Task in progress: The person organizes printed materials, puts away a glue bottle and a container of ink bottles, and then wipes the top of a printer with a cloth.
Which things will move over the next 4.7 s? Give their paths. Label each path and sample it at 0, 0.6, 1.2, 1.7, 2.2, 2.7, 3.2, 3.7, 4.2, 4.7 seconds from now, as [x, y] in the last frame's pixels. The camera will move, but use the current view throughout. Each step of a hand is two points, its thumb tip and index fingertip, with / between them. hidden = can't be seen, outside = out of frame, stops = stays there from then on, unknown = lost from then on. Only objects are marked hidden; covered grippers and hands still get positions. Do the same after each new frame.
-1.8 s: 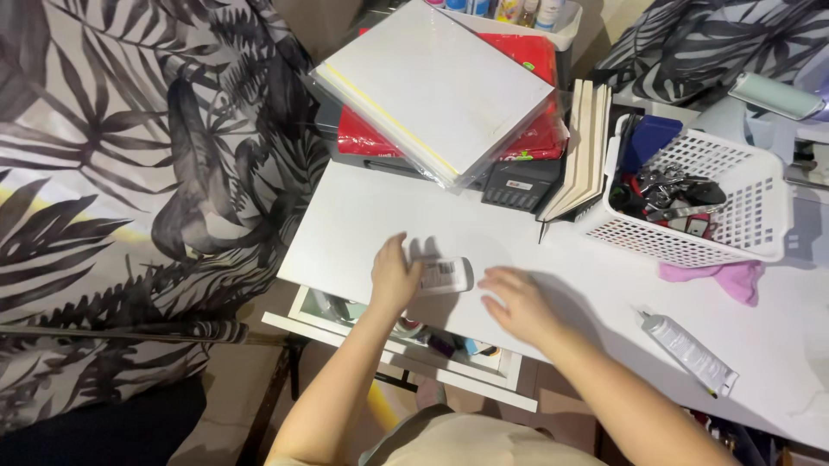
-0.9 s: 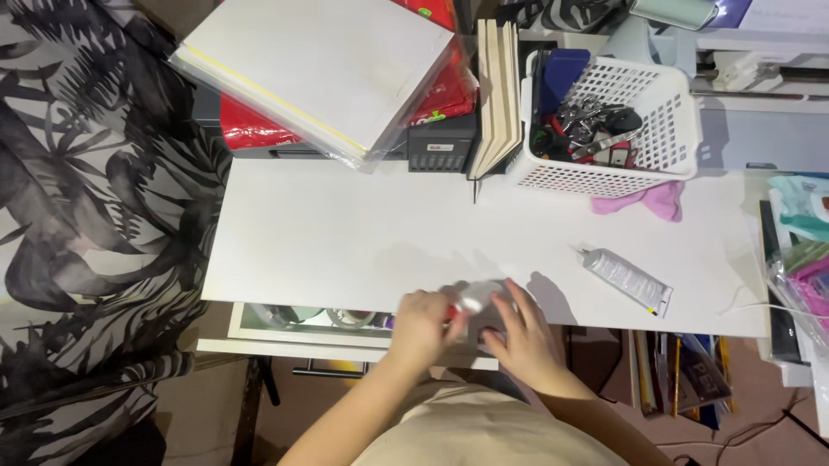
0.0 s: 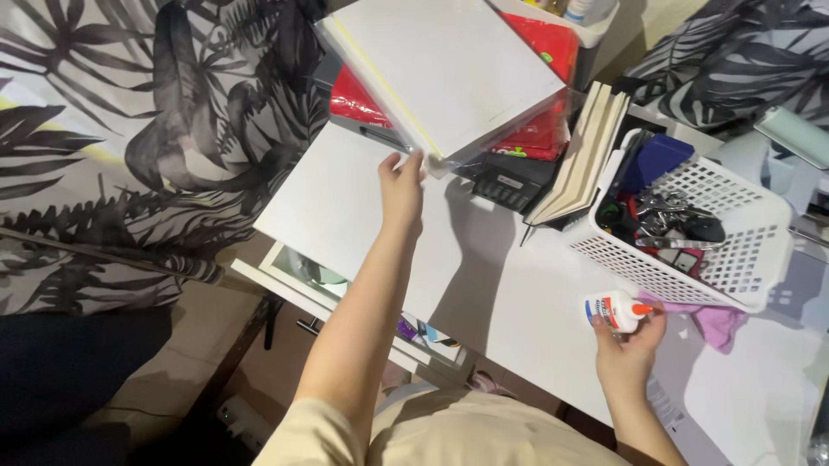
plain white paper pack: [440, 71] [437, 60] [430, 106] [407, 203] [331, 277] [326, 273] [284, 260] [284, 260] [284, 260] hidden
white paper pack with small label: hidden hidden [282, 18] [282, 18] [282, 18] [282, 18] [391, 72] [303, 150] [312, 290] [344, 275]
green Quaff vinyl sticker paper pack: hidden hidden hidden hidden hidden hidden hidden [349, 70] [349, 70] [403, 75]
left hand: [418, 158]/[399, 162] [463, 172]/[454, 133] [426, 213]/[426, 203] [379, 258]/[358, 215] [313, 319]/[295, 305] [326, 316]/[298, 300] [360, 277]/[357, 258] [358, 194]/[378, 193] [315, 310]/[301, 279] [325, 298]/[294, 280]
right hand: [601, 327]/[647, 307] [533, 374]/[539, 352] [533, 263]/[511, 259] [487, 296]/[492, 267] [426, 319]/[435, 292] [432, 207]/[450, 176] [457, 170]/[437, 140] [396, 227]/[393, 224] [413, 255]/[407, 238] [467, 160]/[442, 125]

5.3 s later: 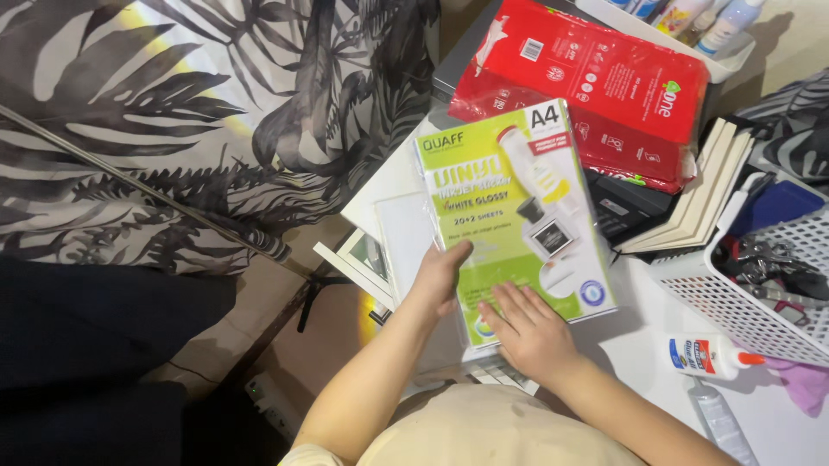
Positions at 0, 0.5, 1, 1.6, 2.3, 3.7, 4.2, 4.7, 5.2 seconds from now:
green Quaff vinyl sticker paper pack: [516, 223] [463, 288] [469, 270] [488, 265] [477, 277] [425, 306] [440, 267] [462, 261] [453, 259]
blue PET sticker paper pack: hidden hidden [399, 274] [402, 272] [383, 271] [455, 228] [431, 292] [407, 356] [385, 240]
left hand: [477, 243]/[471, 228] [439, 302]/[430, 284] [416, 292]/[411, 278] [404, 274]/[393, 256] [383, 348]/[380, 336] [396, 276]/[372, 242] [413, 225]/[406, 199] [417, 204]/[399, 181] [422, 278]/[398, 274]
right hand: [495, 337]/[480, 312] [516, 290]/[523, 292] [521, 281]/[529, 278] [546, 272]/[551, 266] [542, 280]/[551, 277] [479, 268]/[481, 244] [511, 292]/[519, 233] [504, 298]/[519, 281] [491, 291]/[527, 275]

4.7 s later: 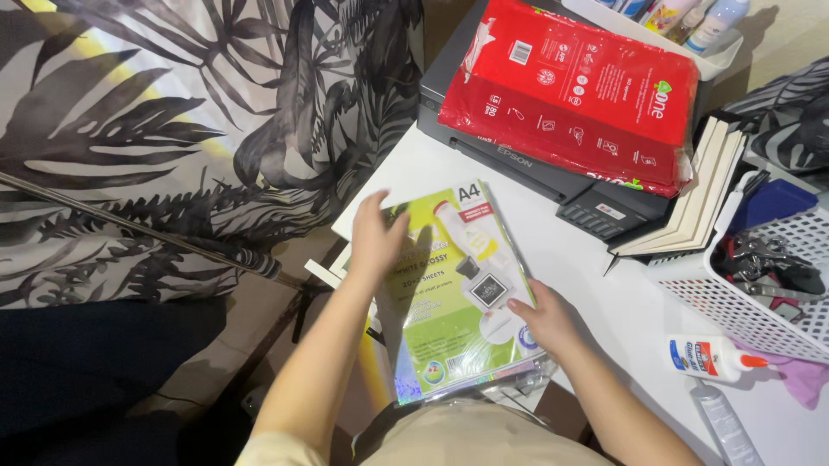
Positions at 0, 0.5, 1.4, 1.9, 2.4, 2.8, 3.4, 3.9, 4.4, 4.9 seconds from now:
green Quaff vinyl sticker paper pack: [460, 287] [454, 289] [464, 283] [461, 292] [397, 255] hidden hidden hidden hidden hidden
blue PET sticker paper pack: [407, 378] [376, 259] [382, 251] [378, 249] [375, 251] hidden hidden hidden hidden hidden
red pack of copy paper: [573, 93] [573, 93] [574, 108] [568, 158] [492, 301] [466, 286] [469, 295] [492, 291] [448, 350] outside
left hand: [408, 221]/[388, 197] [418, 298]/[392, 292] [428, 294]/[419, 292] [415, 293]/[413, 294] [367, 288]/[408, 292] [414, 292]/[406, 294] [429, 294]/[415, 293] [468, 309]/[449, 300] outside outside
right hand: [502, 310]/[516, 291] [489, 307]/[525, 287] [569, 158]/[556, 175] [557, 209]/[554, 207] [544, 307]/[536, 289] [490, 287]/[519, 277] [508, 274]/[509, 291] [554, 279]/[539, 295] [529, 382]/[496, 364] outside

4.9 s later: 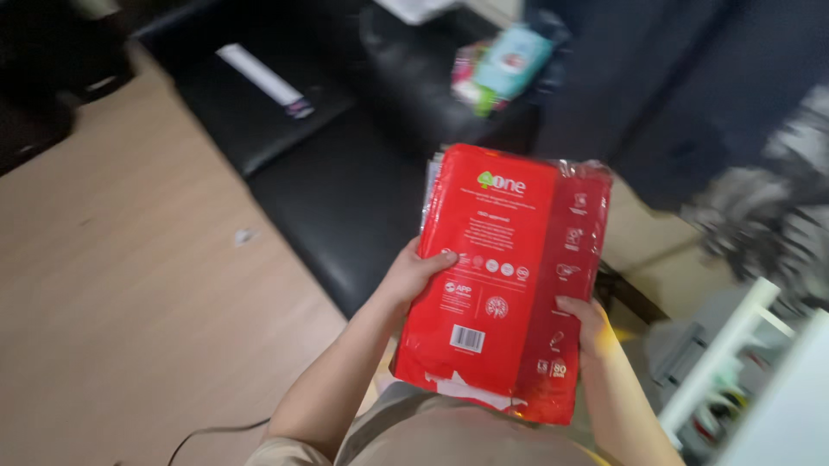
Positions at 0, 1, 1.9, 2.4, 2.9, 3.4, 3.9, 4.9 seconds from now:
red pack of copy paper: [505, 281] [410, 238] [504, 211] [399, 226] [399, 226] hidden hidden hidden
left hand: [478, 262]/[456, 246] [340, 172]/[341, 184] [471, 147]/[454, 145] unknown
right hand: [551, 304]/[554, 298] [422, 152]/[415, 174] [539, 147]/[541, 162] [490, 271]/[491, 276] [584, 354]/[582, 354] outside outside outside

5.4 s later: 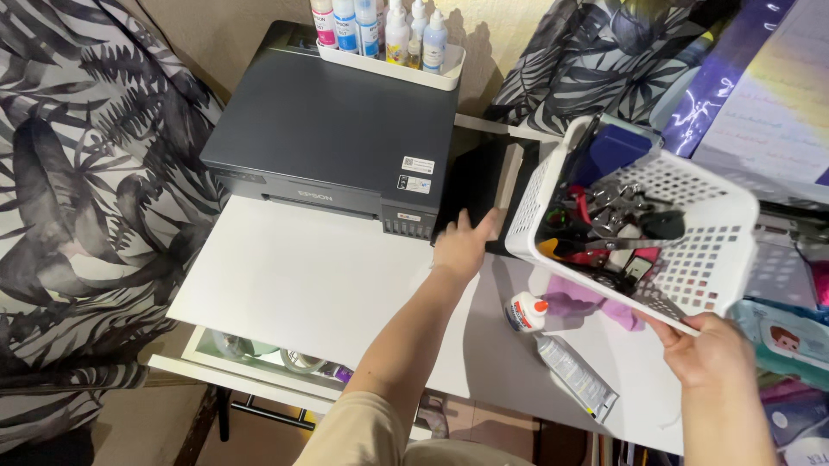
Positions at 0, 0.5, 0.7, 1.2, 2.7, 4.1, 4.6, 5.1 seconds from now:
white glue bottle with orange cap: [526, 312] [526, 312] [526, 312] [526, 312] [530, 311] [616, 299] stops
stack of black notebooks: [482, 188] [385, 280] [282, 340] outside [391, 339] [405, 340] [393, 346] [393, 346]
white plastic basket of tools: [632, 227] [538, 238] [438, 250] [282, 295] [234, 252] stops
glossy black sheet: [512, 207] [512, 207] [512, 207] [512, 207] [512, 207] [485, 193] [492, 204] [517, 295]
left hand: [469, 252]/[496, 221] [357, 279]/[352, 247] [223, 362]/[207, 334] outside [339, 370]/[325, 357] [404, 389]/[377, 365] [435, 360]/[434, 346] [455, 291]/[460, 296]
right hand: [684, 332]/[700, 300] [629, 335]/[633, 274] [532, 326]/[522, 274] [363, 326]/[364, 293] [523, 323]/[541, 316] [533, 246]/[534, 254] [539, 264]/[548, 261] [583, 370]/[571, 338]

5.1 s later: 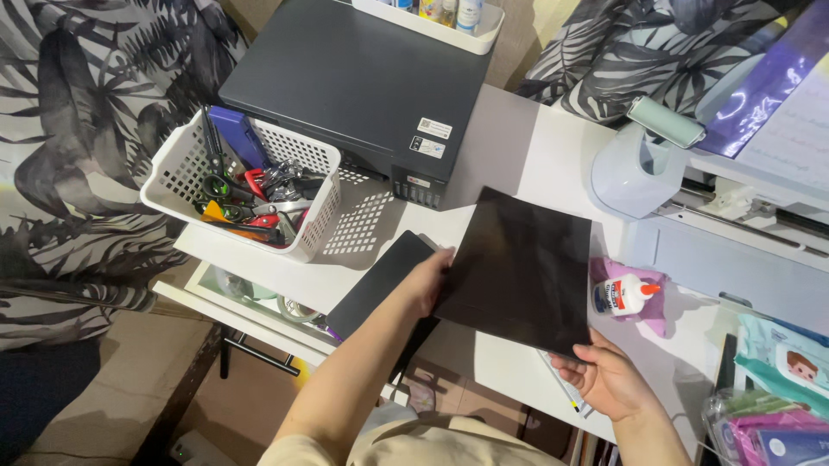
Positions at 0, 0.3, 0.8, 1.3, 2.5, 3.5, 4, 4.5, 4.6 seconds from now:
glossy black sheet: [521, 272] [524, 280] [481, 323] [341, 383] outside outside outside hidden hidden
left hand: [457, 258]/[462, 265] [485, 283]/[475, 278] [409, 351]/[414, 330] [297, 435]/[274, 393] outside outside outside outside outside
right hand: [577, 357]/[570, 324] [604, 316]/[572, 314] [542, 363]/[526, 347] [399, 368]/[392, 337] outside outside outside outside outside

